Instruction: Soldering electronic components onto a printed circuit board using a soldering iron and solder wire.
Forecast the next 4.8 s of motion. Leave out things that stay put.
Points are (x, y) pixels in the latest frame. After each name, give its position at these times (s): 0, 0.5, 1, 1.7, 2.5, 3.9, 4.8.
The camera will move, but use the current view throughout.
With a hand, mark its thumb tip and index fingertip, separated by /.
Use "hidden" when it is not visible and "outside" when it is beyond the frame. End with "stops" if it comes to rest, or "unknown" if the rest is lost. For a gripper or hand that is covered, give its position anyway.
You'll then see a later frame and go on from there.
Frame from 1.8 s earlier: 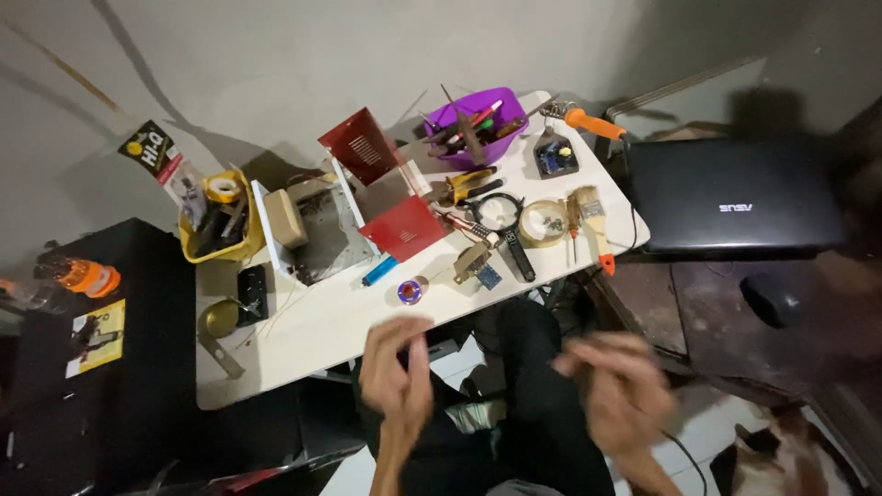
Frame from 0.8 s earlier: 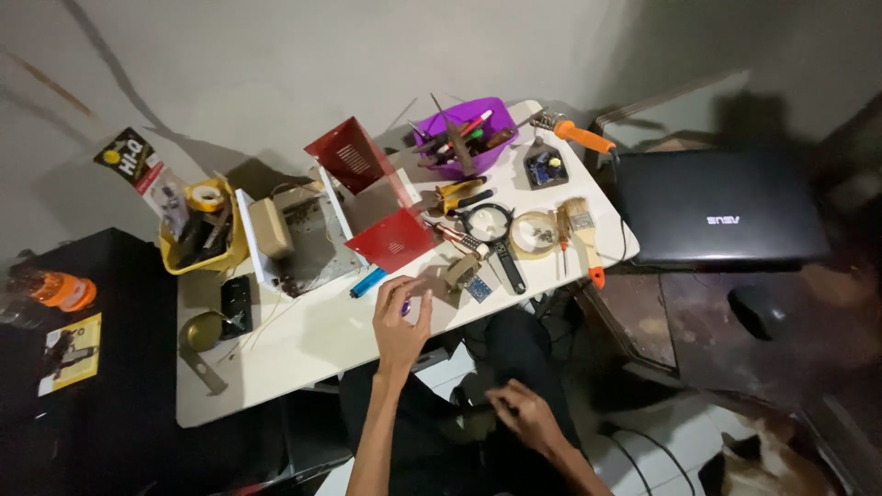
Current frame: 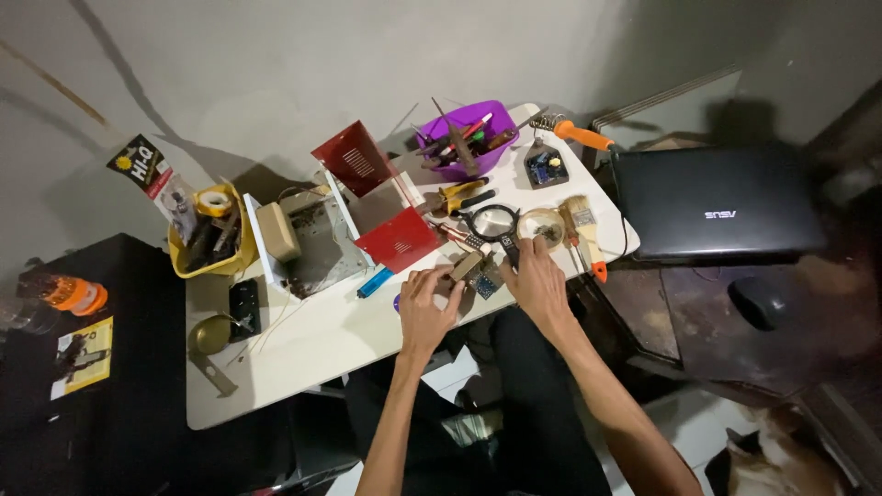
black magnifying glass: (500, 231) (520, 231) (495, 313) (500, 297) (536, 306) (504, 325) (502, 331)
small black plastic piece: hidden hidden (509, 276) (503, 249) (500, 203) stops
left hand: (462, 281)/(452, 271) (461, 284)/(447, 275) (456, 282)/(449, 271) (505, 247)/(501, 237) (495, 223)/(499, 204) (458, 279)/(456, 268) (461, 282)/(458, 268)
right hand: (507, 261)/(518, 250) (526, 264)/(540, 255) (508, 342)/(522, 332) (517, 321)/(527, 308) (547, 336)/(557, 327) (522, 352)/(536, 342) (521, 355)/(536, 347)

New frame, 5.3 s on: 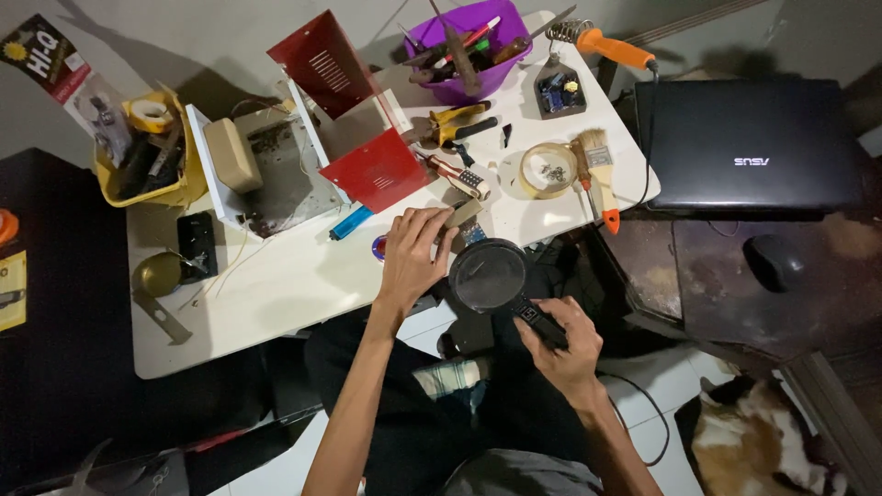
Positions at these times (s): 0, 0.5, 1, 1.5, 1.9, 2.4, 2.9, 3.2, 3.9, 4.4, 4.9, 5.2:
black magnifying glass: (502, 287) (504, 284) (504, 282) (503, 282) (505, 283) (507, 283) (507, 282) (507, 283) (525, 206) (517, 160) (502, 166) (502, 166)
left hand: (457, 228)/(453, 210) (457, 229)/(453, 211) (456, 229)/(452, 211) (457, 228)/(453, 211) (456, 228)/(452, 211) (455, 228)/(451, 212) (456, 229)/(452, 211) (455, 228)/(451, 212) (455, 226)/(449, 212) (444, 222)/(442, 203) (336, 236)/(340, 222) (357, 233)/(346, 220)
right hand: (519, 317)/(537, 305) (521, 315)/(537, 304) (520, 314)/(537, 303) (517, 314)/(537, 303) (518, 314)/(537, 300) (521, 313)/(540, 301) (521, 312)/(541, 299) (521, 311)/(539, 301) (537, 246)/(555, 238) (527, 190)/(541, 180) (519, 236)/(546, 203) (526, 295)/(553, 262)

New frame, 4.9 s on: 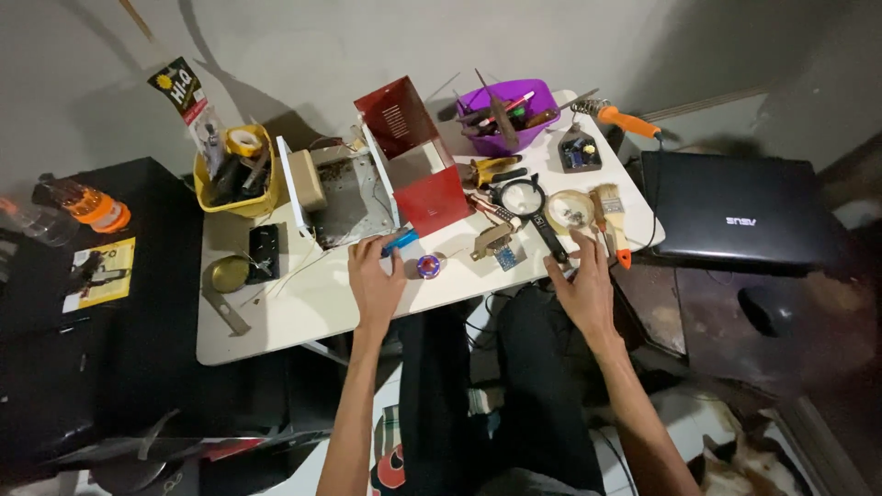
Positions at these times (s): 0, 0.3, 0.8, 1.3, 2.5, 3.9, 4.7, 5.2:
orange soldering iron: (619, 118) (619, 118) (619, 118) (619, 118) (619, 118) (664, 123) (635, 256) (648, 257)
left hand: (392, 250)/(397, 238) (405, 251)/(396, 240) (404, 249)/(401, 237) (410, 253)/(406, 232) (396, 416)/(403, 405) (446, 271)/(435, 248) (446, 271)/(433, 245) (397, 222)/(387, 207)
right hand: (547, 261)/(570, 236) (550, 313)/(575, 285) (519, 364)/(514, 352) (465, 407)/(470, 408) (564, 351)/(564, 343) (664, 127)/(662, 120) (662, 257)/(639, 252) (672, 258)/(649, 250)

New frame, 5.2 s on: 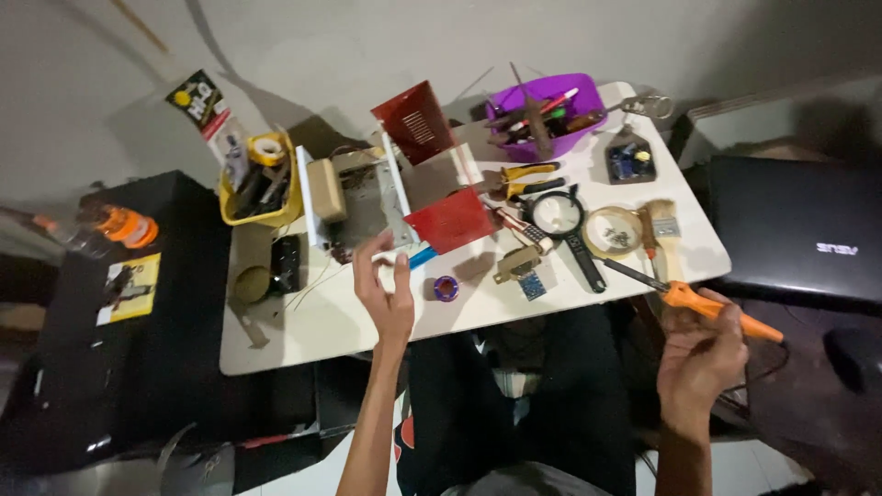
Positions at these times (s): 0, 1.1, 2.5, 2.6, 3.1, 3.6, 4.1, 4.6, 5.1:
orange soldering iron: (699, 303) (689, 313) (633, 280) (631, 279) (646, 287) (653, 276) (575, 224) (522, 196) (515, 195)
red vented metal cover: (434, 172) (426, 112) outside outside outside hidden hidden hidden hidden
left hand: (400, 253)/(390, 236) (455, 189)/(445, 180) outside outside outside (656, 324)/(668, 234) (445, 267)/(444, 255) (419, 274)/(419, 266) (419, 276)/(421, 267)
right hand: (730, 307)/(702, 292) (720, 331)/(711, 314) (646, 293)/(651, 272) (645, 293)/(650, 272) (644, 301)/(647, 279) (653, 287)/(653, 269) (575, 224)/(576, 209) (520, 210)/(524, 219) (501, 192)/(504, 187)

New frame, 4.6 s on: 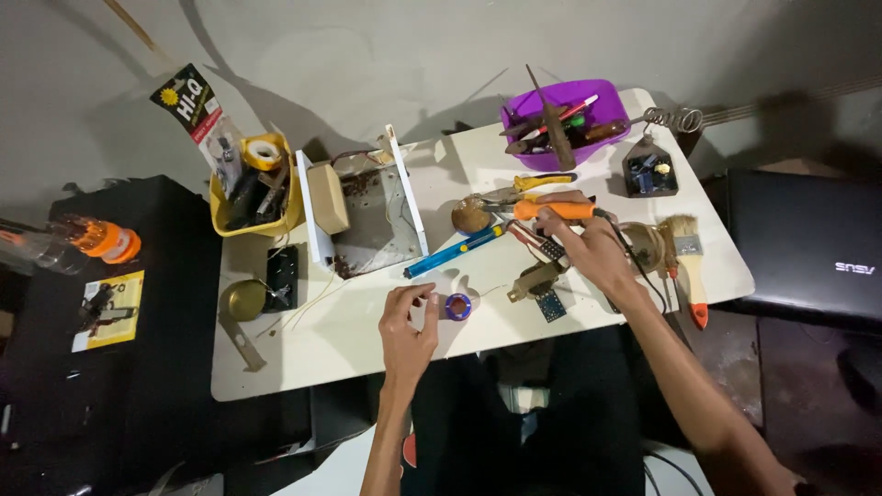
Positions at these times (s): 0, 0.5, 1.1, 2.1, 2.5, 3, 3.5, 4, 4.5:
orange soldering iron: (543, 209) (538, 209) (602, 238) (662, 361) (682, 363) (679, 337) (710, 341) (684, 364) (656, 384)
purple solder wire spool: (458, 306) (458, 306) (458, 306) (458, 327) (455, 321) (473, 310) (479, 306) (498, 310) (502, 312)
left hand: (434, 295)/(434, 285) (434, 297)/(435, 286) (439, 296)/(438, 286) (479, 334)/(462, 305) (472, 320)/(465, 302) (492, 294)/(494, 310) (510, 294)/(495, 312) (530, 298)/(514, 309) (537, 302)/(521, 311)
right hand: (544, 227)/(547, 235) (527, 208)/(528, 202) (621, 230)/(602, 226) (685, 365)/(684, 360) (698, 366)/(698, 363) (704, 338)/(686, 334) (739, 352)/(715, 335) (695, 364)/(694, 356) (655, 378)/(656, 371)

